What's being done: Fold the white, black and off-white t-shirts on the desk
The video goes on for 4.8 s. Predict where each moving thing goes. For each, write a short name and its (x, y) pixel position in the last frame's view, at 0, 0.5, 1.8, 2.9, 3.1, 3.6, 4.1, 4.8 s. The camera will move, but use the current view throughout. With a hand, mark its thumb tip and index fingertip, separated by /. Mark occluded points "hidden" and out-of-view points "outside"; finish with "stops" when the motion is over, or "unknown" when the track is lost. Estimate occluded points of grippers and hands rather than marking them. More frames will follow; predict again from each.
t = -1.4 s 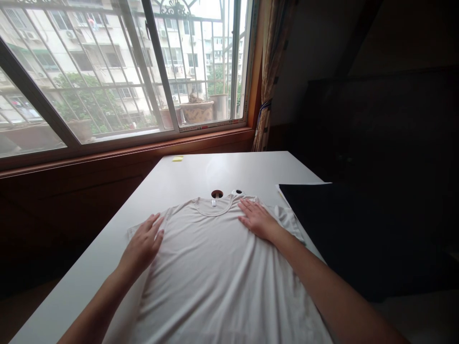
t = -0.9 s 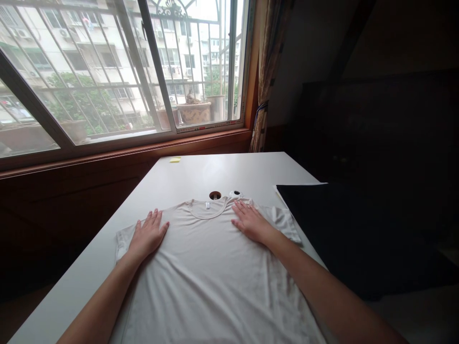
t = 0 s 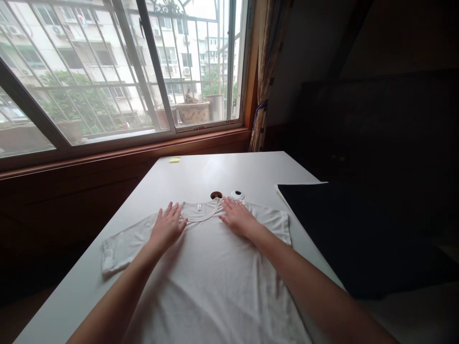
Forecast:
right hand: (220, 215)/(221, 201) (217, 213)/(219, 199) (249, 212)/(249, 201) (221, 215)/(218, 205) (219, 214)/(217, 203) (220, 213)/(220, 199) (246, 204)/(245, 195) (256, 197)/(254, 190)

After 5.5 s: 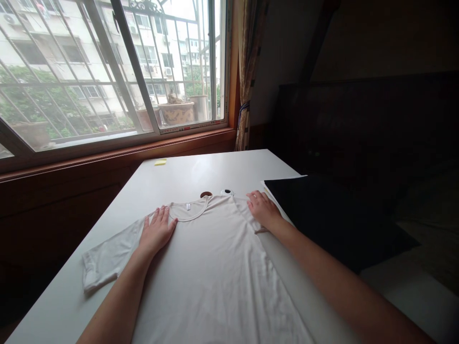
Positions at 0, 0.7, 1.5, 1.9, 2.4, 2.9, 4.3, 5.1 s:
right hand: (249, 203)/(247, 196) (263, 212)/(264, 208) (261, 221)/(264, 202) (267, 207)/(264, 199) (257, 203)/(252, 199) (242, 224)/(234, 221) (258, 230)/(255, 231) (257, 235)/(249, 230)

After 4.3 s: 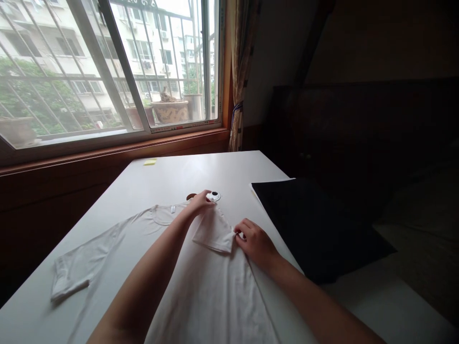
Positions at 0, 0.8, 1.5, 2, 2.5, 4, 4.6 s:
left hand: (213, 205)/(212, 193) (217, 200)/(217, 192) (213, 211)/(221, 208) (205, 226)/(204, 214) (196, 223)/(201, 211) (224, 223)/(227, 208) (223, 218)/(226, 204)
right hand: (240, 235)/(236, 235) (237, 239)/(229, 235) (226, 243)/(223, 243) (226, 246)/(225, 247) (225, 246)/(223, 246) (236, 243)/(233, 245) (231, 266)/(219, 263)

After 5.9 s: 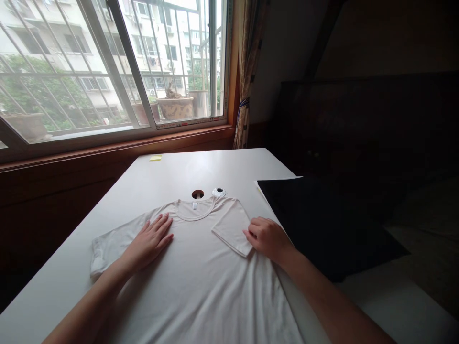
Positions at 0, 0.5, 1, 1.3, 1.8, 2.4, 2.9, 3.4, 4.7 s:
off-white t-shirt: (199, 273) (196, 275) (197, 273) (197, 272) (195, 274) (193, 275) (190, 275) (186, 270) (191, 273)
left hand: (171, 236)/(173, 220) (170, 233)/(170, 217) (170, 232)/(169, 216) (163, 231)/(164, 216) (127, 230)/(129, 219) (106, 240)/(98, 242) (107, 224)/(103, 208) (124, 230)/(130, 207) (127, 262)/(132, 262)
right hand: (246, 230)/(252, 238) (212, 216)/(213, 203) (210, 215)/(213, 200) (210, 216)/(214, 200) (211, 216)/(214, 200) (210, 215)/(211, 198) (164, 234)/(161, 231) (159, 214)/(155, 220) (154, 218)/(152, 214)

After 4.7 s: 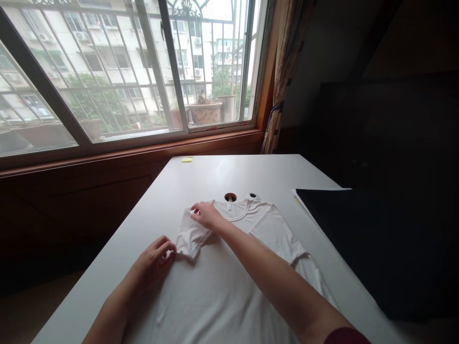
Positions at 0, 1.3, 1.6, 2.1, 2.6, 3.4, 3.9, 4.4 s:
off-white t-shirt: (229, 275) (232, 277) (232, 277) (234, 276) (234, 276) (233, 271) (223, 266) (206, 260)
left hand: (173, 253)/(176, 255) (173, 255)/(174, 256) (173, 246)/(176, 244) (203, 233)/(202, 217) (212, 230)/(208, 215) (208, 227)/(206, 212) (193, 222)/(189, 208) (174, 219)/(170, 207)
right hand: (192, 215)/(190, 212) (187, 258)/(187, 258) (192, 264)/(190, 261) (217, 271)/(208, 257) (267, 234)/(265, 218) (246, 221)/(247, 207) (227, 212)/(229, 200) (207, 205)/(209, 194)

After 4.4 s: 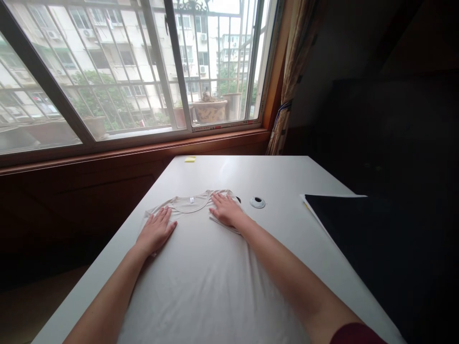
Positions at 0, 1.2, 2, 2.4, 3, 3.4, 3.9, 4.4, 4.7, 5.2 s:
off-white t-shirt: (207, 268) (216, 273) (217, 275) stops
left hand: (175, 223)/(171, 210) (168, 222)/(159, 212) (156, 239)/(158, 225) (176, 223)/(177, 211) unknown
right hand: (210, 209)/(211, 197) (272, 274)/(260, 247) (281, 268)/(278, 244) (295, 279)/(292, 252) (274, 229)/(267, 215) (254, 235)/(253, 219) (259, 234)/(257, 217) (289, 305)/(274, 269) (295, 313)/(281, 274) (244, 257)/(240, 233)

